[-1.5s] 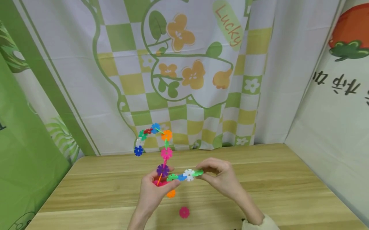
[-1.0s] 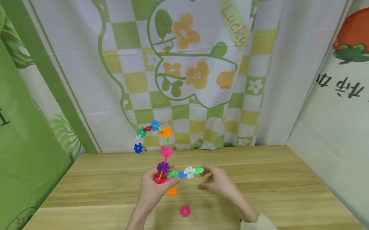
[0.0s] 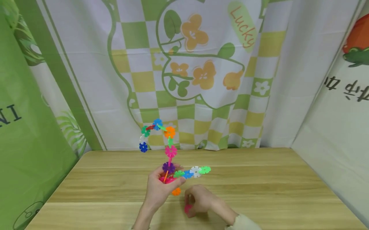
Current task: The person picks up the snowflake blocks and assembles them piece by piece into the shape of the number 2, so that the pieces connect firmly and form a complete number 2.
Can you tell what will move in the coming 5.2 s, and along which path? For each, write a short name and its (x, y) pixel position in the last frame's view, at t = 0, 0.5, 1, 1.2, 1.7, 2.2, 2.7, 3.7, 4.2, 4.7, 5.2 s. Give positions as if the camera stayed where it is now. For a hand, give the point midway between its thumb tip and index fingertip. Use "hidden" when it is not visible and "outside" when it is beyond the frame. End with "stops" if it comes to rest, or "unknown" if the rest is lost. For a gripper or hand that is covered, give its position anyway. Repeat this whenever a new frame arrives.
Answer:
pink snowflake block: (189, 209) (193, 200) (212, 166) (213, 165) (213, 165) (212, 167) (212, 166) (211, 168) (213, 164) (211, 162) (207, 160)
right hand: (190, 208) (197, 194) (213, 165) (214, 163) (215, 164) (213, 166) (214, 164) (212, 167) (213, 162) (217, 157) (190, 183)

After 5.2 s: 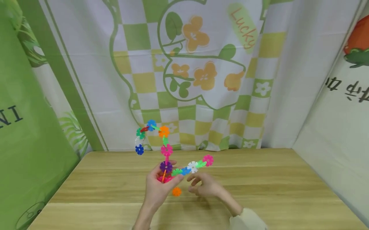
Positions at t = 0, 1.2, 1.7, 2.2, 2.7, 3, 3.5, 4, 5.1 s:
pink snowflake block: (208, 160) (207, 162) (207, 163) (209, 164) (206, 164) (203, 163) (205, 167) stops
orange snowflake block: (176, 191) (176, 191) (176, 190) (189, 187) (208, 172) (218, 165) (218, 164) (216, 166) (215, 165)
right hand: (191, 184) (180, 190) (181, 191) (192, 183) (211, 170) (219, 162) stops

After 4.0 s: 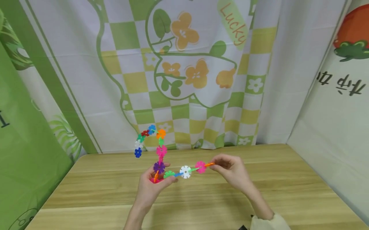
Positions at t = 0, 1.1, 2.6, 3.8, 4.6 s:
multicolored snowflake block assembly: (159, 166) (161, 169) (163, 168) (179, 190) (183, 206)
pink snowflake block: (201, 167) (201, 168) (203, 164) (211, 179) (217, 209)
orange snowflake block: (209, 165) (208, 164) (211, 162) (219, 175) (226, 207)
left hand: (176, 170) (177, 173) (176, 167) (184, 179) (191, 193)
right hand: (212, 165) (213, 164) (208, 163) (217, 176) (223, 208)

